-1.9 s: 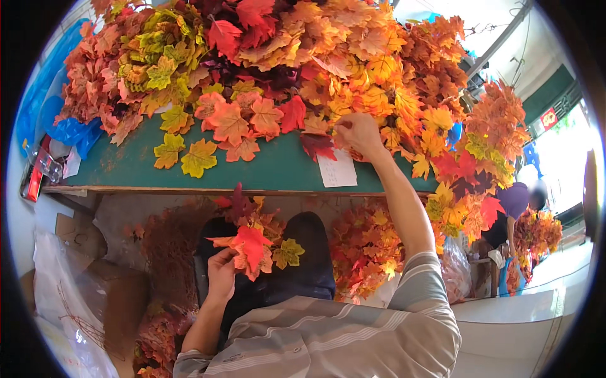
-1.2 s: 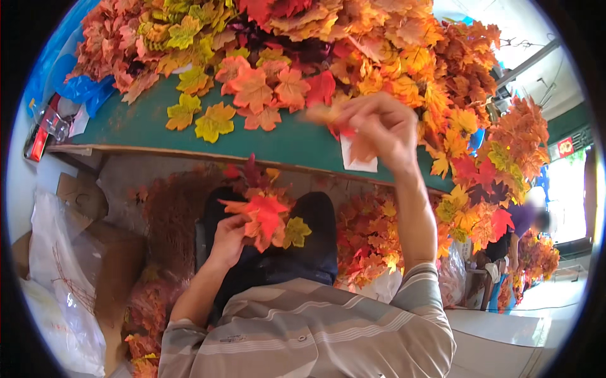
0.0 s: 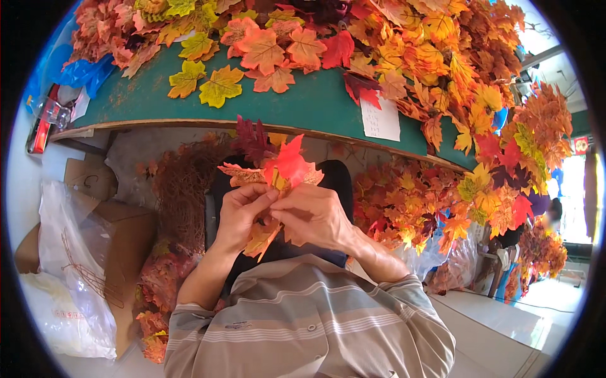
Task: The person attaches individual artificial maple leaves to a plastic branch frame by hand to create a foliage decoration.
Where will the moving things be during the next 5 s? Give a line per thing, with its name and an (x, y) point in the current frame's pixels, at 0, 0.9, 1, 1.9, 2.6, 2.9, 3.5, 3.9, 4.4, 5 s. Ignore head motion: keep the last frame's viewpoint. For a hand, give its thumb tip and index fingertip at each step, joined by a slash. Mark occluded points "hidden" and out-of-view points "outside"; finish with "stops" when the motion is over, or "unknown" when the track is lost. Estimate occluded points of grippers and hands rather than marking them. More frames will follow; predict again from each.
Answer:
plastic branch with maple leaves: (273, 170) (266, 174) (267, 175) (269, 178) (268, 179) (269, 179) (271, 175) (281, 170) (286, 167) (249, 176)
pale orange maple leaf sprig: (263, 238) (292, 226) (293, 226) (289, 224) (291, 231) (290, 231) (287, 229) (278, 213) (283, 199) (174, 62)
left hand: (269, 190)/(273, 191) (266, 196)/(273, 196) (267, 197)/(273, 196) (268, 199)/(270, 196) (268, 203)/(272, 200) (271, 203)/(275, 200) (271, 196)/(278, 189) (273, 220)/(283, 214) (274, 204)/(285, 199) (186, 150)/(198, 147)
right hand: (281, 215)/(278, 206) (287, 208)/(282, 204) (287, 207)/(283, 203) (283, 207)/(284, 207) (287, 211)/(287, 209) (287, 211)/(286, 208) (283, 198)/(281, 198) (296, 186)/(294, 186) (292, 174)/(291, 176) (296, 197)/(278, 177)

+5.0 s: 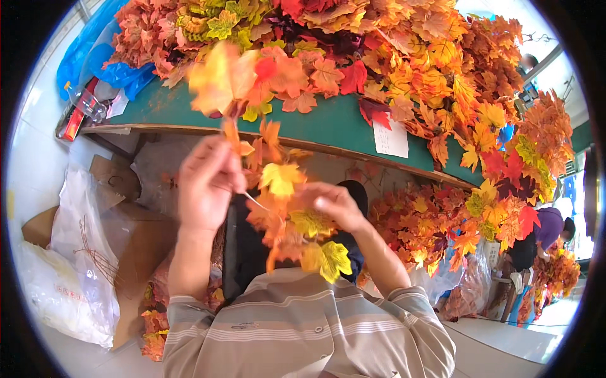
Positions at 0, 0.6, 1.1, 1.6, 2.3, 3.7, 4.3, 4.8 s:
plastic branch with maple leaves: (273, 180) (252, 164) (236, 167) (261, 158) (314, 200) (278, 182) (284, 182) (286, 182)
pale orange maple leaf sprig: (221, 78) (204, 94) (161, 104) (222, 126) (327, 210) (297, 173) (306, 178) (306, 179)
yellow-green maple leaf sprig: (237, 101) (237, 101) (237, 101) (239, 103) (240, 106) (312, 235) stops
left hand: (224, 149)/(235, 147) (188, 148)/(200, 142) (134, 152)/(147, 142) (205, 172)/(219, 164) (301, 219)/(313, 220) (282, 196)/(286, 197) (293, 207)/(291, 205) (293, 209)/(293, 205)
right hand: (313, 203)/(298, 187) (299, 215)/(286, 201) (346, 180)/(347, 175) (343, 185)/(348, 176) (243, 93)/(247, 88) (302, 215)/(302, 211) (304, 217)/(305, 212) (305, 220)/(306, 215)

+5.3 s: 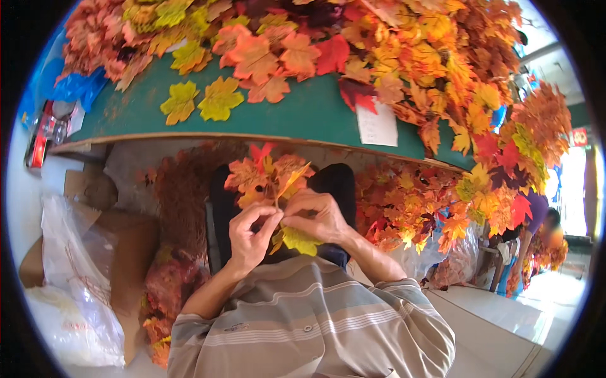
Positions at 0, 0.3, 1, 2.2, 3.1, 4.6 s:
pale orange maple leaf sprig: (294, 178) (295, 169) (296, 174) (297, 172) (291, 160) (300, 175)
yellow-green maple leaf sprig: (296, 241) (298, 229) (282, 223) (263, 186) (259, 171) (265, 183)
yellow-orange maple leaf sprig: hidden hidden (464, 72) (447, 68) (327, 230) (289, 247)
left hand: (278, 214)/(275, 212) (278, 203)/(280, 206) (272, 212)/(274, 207) (253, 194)/(267, 183) (250, 192)/(260, 180) (256, 202)/(260, 186)
right hand: (287, 220)/(288, 215) (285, 210)/(287, 208) (280, 202)/(278, 204) (448, 51)/(450, 51) (306, 208)/(307, 205) (291, 215)/(287, 210)

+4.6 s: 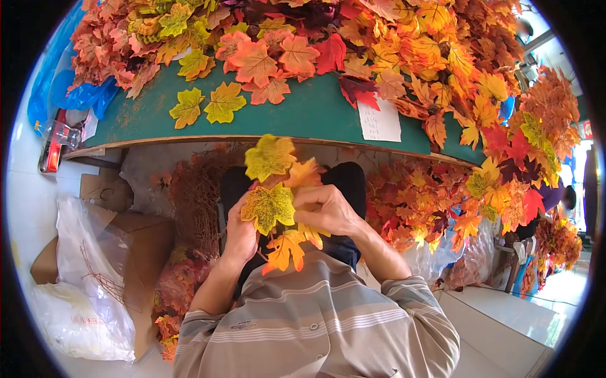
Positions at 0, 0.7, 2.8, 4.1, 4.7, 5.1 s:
plastic branch with maple leaves: (279, 189) (268, 185) (279, 185) (297, 180) (289, 197) (290, 198)
pale orange maple leaf sprig: (303, 175) (290, 164) (301, 174) hidden hidden hidden
yellow-green maple leaf sprig: (269, 183) (254, 179) (274, 182) (299, 171) (299, 196) (300, 193)
yellow-orange maple leaf sprig: (294, 246) (291, 252) (291, 235) (298, 214) (292, 227) (298, 227)
left hand: (261, 202)/(265, 186) (270, 207)/(264, 183) (265, 201)/(274, 192) (266, 203)/(279, 207) (275, 217)/(275, 217) (274, 212)/(277, 216)
right hand: (294, 214)/(291, 208) (289, 222)/(286, 218) (294, 212)/(294, 208) (300, 194)/(293, 186) (310, 94)/(311, 87) (285, 52)/(285, 45)

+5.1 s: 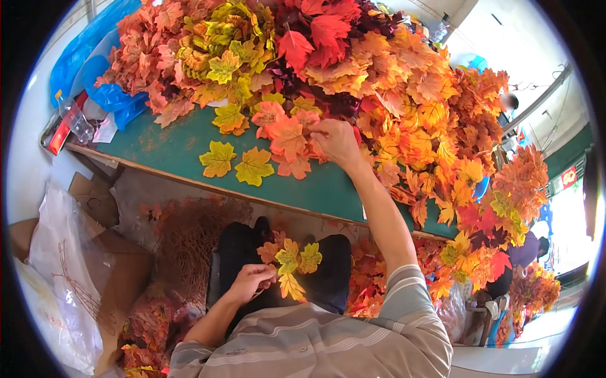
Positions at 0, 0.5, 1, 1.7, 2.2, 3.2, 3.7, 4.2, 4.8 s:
plastic branch with maple leaves: (289, 260) (290, 261) (271, 237) (274, 242) (277, 242) (291, 240) (292, 259) (287, 260) (294, 246)
yellow-green maple leaf sprig: (298, 257) (297, 255) (280, 226) (284, 235) (287, 235) (301, 230) (285, 275) stops
yellow-orange maple leaf sprig: (292, 286) (294, 285) (278, 254) (248, 248) (249, 249) (275, 225) (283, 232) (286, 232) hidden
salmon maple leaf sprig: (301, 136) (322, 125) (308, 283) (293, 289) (294, 290) (301, 266) (298, 261) (293, 263) (302, 237)
red and burgundy maple leaf sprig: (362, 180) (362, 180) (362, 180) (362, 180) (362, 180) hidden hidden (363, 171) (298, 297)
left hand: (273, 270)/(275, 274) (273, 270)/(274, 274) (271, 252)/(271, 254) (273, 261)/(272, 260) (276, 265)/(273, 262) (275, 266)/(282, 268) (268, 264)/(273, 261) (264, 262)/(269, 256) (274, 253)/(277, 247)
right hand: (312, 134)/(312, 127) (330, 124)/(335, 122) (295, 264)/(297, 260) (283, 270)/(282, 267) (284, 268)/(283, 266) (298, 246)/(295, 248) (348, 161)/(351, 157) (373, 153)/(370, 152) (293, 272)/(295, 265)

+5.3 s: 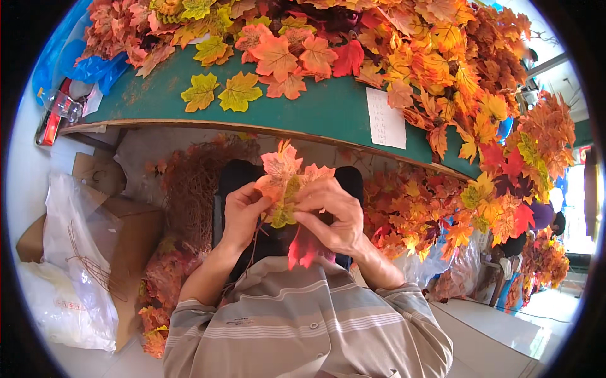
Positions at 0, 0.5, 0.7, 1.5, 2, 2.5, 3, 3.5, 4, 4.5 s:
plastic branch with maple leaves: (287, 184) (279, 187) (283, 185) (288, 184) (291, 181) (293, 183) (294, 182) (295, 187) (298, 185) (302, 191)
yellow-orange maple leaf sprig: hidden (280, 161) (280, 158) (276, 160) (280, 157) (281, 159) (280, 158) (279, 158) (284, 162) (273, 178)
salmon maple leaf sprig: (295, 171) (300, 186) (308, 183) (311, 177) (313, 176) (315, 178) (317, 174) (318, 178) (327, 174) (321, 193)
red and burgundy maple leaf sprig: (309, 248) (306, 244) (307, 243) (307, 243) (311, 242) (311, 243) (309, 236) (309, 238) (310, 228) (304, 212)
left hand: (270, 194)/(272, 189) (271, 197)/(275, 194) (273, 197)/(276, 193) (278, 203)/(277, 197) (280, 200)/(281, 199) (279, 202)/(281, 201) (279, 200)/(280, 198) (280, 199)/(281, 198) (288, 211)/(291, 202) (282, 202)/(287, 200)
right hand: (297, 210)/(300, 205) (289, 213)/(288, 210) (291, 213)/(290, 209) (290, 213)/(291, 209) (290, 207)/(290, 206) (293, 210)/(293, 205) (293, 207)/(292, 201) (292, 208)/(292, 202) (302, 187)/(302, 186) (454, 128)/(454, 118)

